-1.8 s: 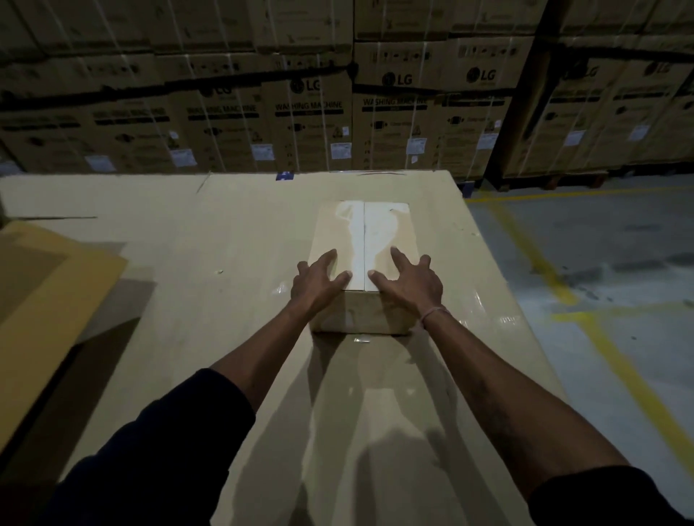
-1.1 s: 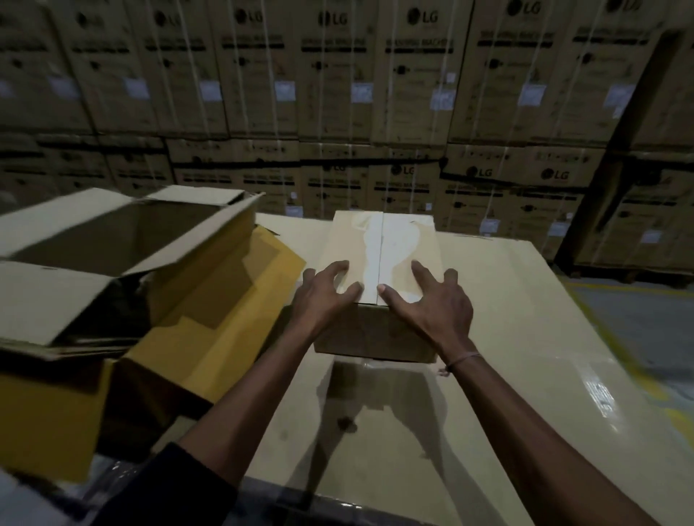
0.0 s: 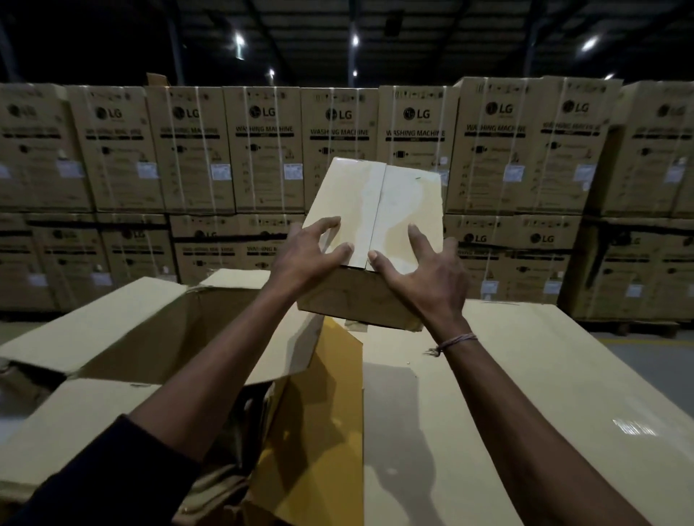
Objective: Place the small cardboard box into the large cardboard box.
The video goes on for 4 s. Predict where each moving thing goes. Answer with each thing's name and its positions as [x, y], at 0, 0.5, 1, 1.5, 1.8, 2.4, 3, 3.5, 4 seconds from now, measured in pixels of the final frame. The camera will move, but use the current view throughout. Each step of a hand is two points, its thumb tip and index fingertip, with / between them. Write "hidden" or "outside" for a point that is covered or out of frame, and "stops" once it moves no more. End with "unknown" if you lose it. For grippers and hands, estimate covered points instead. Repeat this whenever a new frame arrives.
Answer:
small cardboard box: [372, 236] [240, 224] [173, 286] [178, 319] [196, 333] [207, 360] [200, 361] [190, 357] [186, 354]
left hand: [350, 243]/[336, 216] [222, 223]/[215, 202] [156, 295]/[159, 273] [160, 330]/[164, 308] [179, 351]/[175, 326] [182, 390]/[184, 367] [196, 378]/[204, 375] [143, 348]/[154, 344] [144, 348]/[154, 346]
right hand: [377, 251]/[416, 223] [238, 231]/[280, 209] [163, 298]/[218, 275] [162, 332]/[222, 310] [184, 353]/[234, 332] [202, 396]/[238, 373] [199, 398]/[235, 370] [181, 386]/[202, 361] [176, 357]/[214, 352]

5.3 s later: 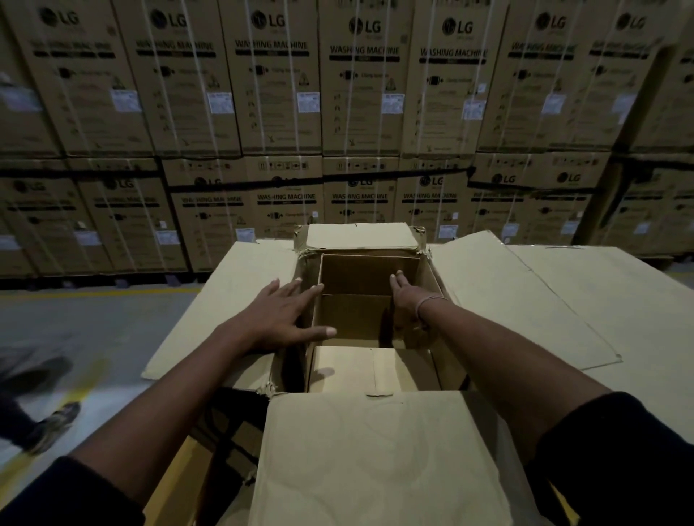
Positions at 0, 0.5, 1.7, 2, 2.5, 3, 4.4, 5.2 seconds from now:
small cardboard box: [364, 323] [368, 326] [370, 328] [369, 325] [377, 332] [373, 331] [372, 324] [372, 320]
left hand: [330, 329]/[322, 281] [332, 323]/[324, 282] [343, 323]/[344, 314] [328, 316]/[333, 292] [323, 317]/[327, 306] [345, 338]/[358, 285] [368, 299]/[368, 271] [361, 291]/[354, 265]
right hand: [401, 321]/[393, 276] [371, 337]/[381, 307] [374, 339]/[384, 295] [373, 341]/[397, 349] [389, 366]/[393, 366] [395, 389]/[385, 331] [388, 347]/[399, 327] [395, 324]/[409, 299]

